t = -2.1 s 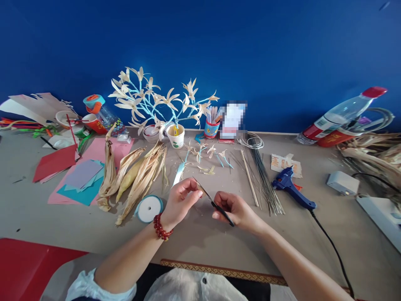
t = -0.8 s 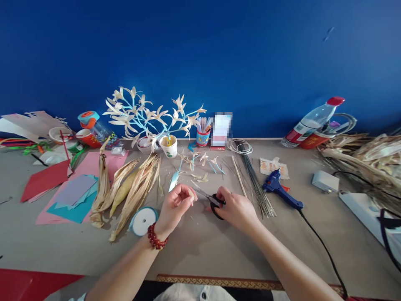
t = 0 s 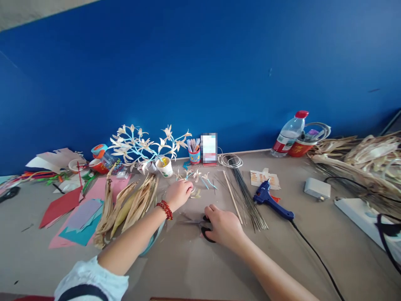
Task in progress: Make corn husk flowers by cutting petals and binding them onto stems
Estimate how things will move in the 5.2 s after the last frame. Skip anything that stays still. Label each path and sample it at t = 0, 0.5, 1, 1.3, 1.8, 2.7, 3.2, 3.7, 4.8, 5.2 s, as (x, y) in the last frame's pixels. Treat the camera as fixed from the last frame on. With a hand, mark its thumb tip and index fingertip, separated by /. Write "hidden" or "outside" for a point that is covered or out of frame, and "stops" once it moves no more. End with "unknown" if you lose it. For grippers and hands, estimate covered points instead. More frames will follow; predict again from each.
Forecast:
black-handled scissors: (200, 223) (200, 221) (201, 222) (201, 221) (212, 200) (216, 201) (216, 200) (214, 202) (211, 203) (208, 197)
thin corn husk strip: hidden hidden hidden hidden hidden hidden hidden hidden (147, 201) (177, 219)
left hand: (191, 186)/(192, 188) (195, 183)/(196, 185) (186, 190)/(191, 188) (166, 199)/(169, 201) outside/(229, 248) (190, 232)/(190, 218) (184, 240)/(190, 245) (183, 247)/(182, 251) (146, 206)/(146, 211) (176, 223)/(174, 226)
right hand: (206, 232)/(209, 219) (206, 232)/(209, 217) (206, 231)/(209, 218) (205, 231)/(210, 219) (206, 204)/(214, 205) (215, 205)/(225, 208) (219, 207)/(226, 207) (218, 211)/(224, 208) (206, 218)/(208, 220) (180, 221)/(183, 219)

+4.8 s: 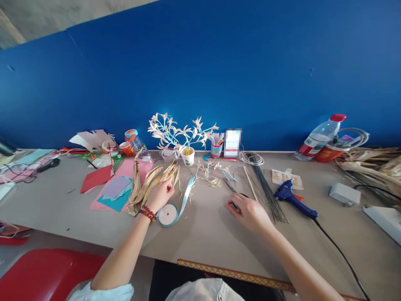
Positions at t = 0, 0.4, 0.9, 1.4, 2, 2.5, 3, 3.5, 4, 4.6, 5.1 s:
black-handled scissors: (234, 192) (236, 182) stops
thin corn husk strip: (174, 183) (207, 200) (220, 192) (219, 195) stops
left hand: (172, 188)/(172, 192) (205, 203)/(202, 206) (216, 192)/(215, 198) (215, 195)/(215, 201) (214, 192)/(214, 212) (212, 190)/(211, 209) (212, 193)/(213, 202) (213, 194)/(213, 199) (211, 194)/(214, 196) (210, 194)/(213, 191) (215, 196)/(214, 196)
right hand: (230, 204)/(231, 207) (212, 200)/(212, 200) (225, 189)/(227, 192) (223, 192)/(224, 195) (223, 194)/(224, 199) (227, 191)/(229, 203) (225, 193)/(225, 201) (222, 196)/(216, 196) (222, 195)/(218, 198) (220, 197)/(220, 200) (220, 197)/(219, 201)

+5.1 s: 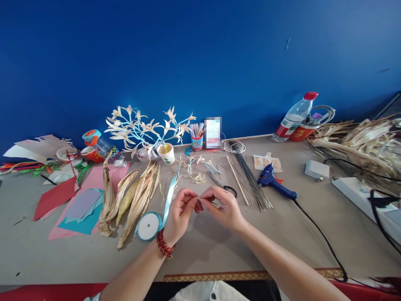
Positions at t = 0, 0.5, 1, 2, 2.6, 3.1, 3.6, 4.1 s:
right hand: (202, 200)/(202, 204) (204, 197)/(201, 200) (203, 198)/(204, 201) (203, 198)/(204, 202) (203, 201)/(199, 200) (207, 195)/(209, 197) (206, 199)/(204, 200) (208, 199)/(205, 202)

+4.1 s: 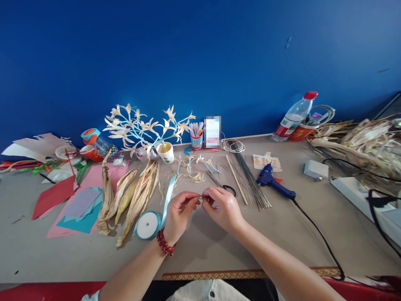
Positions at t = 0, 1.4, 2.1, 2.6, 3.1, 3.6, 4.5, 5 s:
right hand: (207, 198)/(204, 201) (208, 201)/(207, 203) (207, 200)/(207, 201) (207, 199)/(206, 205) (206, 199)/(204, 205) (204, 202)/(201, 205) (204, 195)/(203, 197) (207, 188)/(208, 190)

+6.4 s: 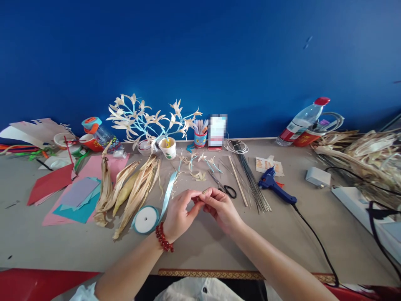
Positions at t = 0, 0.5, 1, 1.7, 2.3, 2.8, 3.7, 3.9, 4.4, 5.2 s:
left hand: (201, 201)/(202, 195) (198, 198)/(198, 203) (197, 199)/(199, 204) (199, 201)/(202, 202) (198, 199)/(202, 197) (193, 201)/(198, 206) (192, 201)/(196, 208) (191, 200)/(196, 207) (190, 199)/(194, 207) (198, 200)/(200, 197)
right hand: (202, 195)/(207, 201) (205, 193)/(210, 198) (209, 189)/(214, 197) (206, 194)/(211, 201) (209, 191)/(213, 197) (208, 194)/(211, 194) (201, 199)/(201, 201) (203, 198)/(201, 201) (210, 193)/(209, 197) (205, 194)/(207, 200)

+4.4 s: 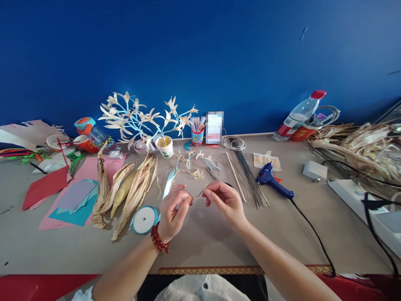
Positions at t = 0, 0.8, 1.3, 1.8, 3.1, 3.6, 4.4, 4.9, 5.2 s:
left hand: (187, 197)/(192, 205) (196, 198)/(197, 196) (192, 197)/(199, 196) (189, 193)/(191, 191) (189, 197)/(198, 196) (194, 195)/(195, 194) (194, 196)/(194, 200) stops
right hand: (207, 191)/(206, 195) (202, 192)/(205, 198) (204, 189)/(206, 193) (202, 191)/(202, 194) (204, 191)/(202, 192) (202, 202)/(194, 201) (202, 200)/(198, 201) (202, 197)/(200, 199) (201, 194)/(200, 194)

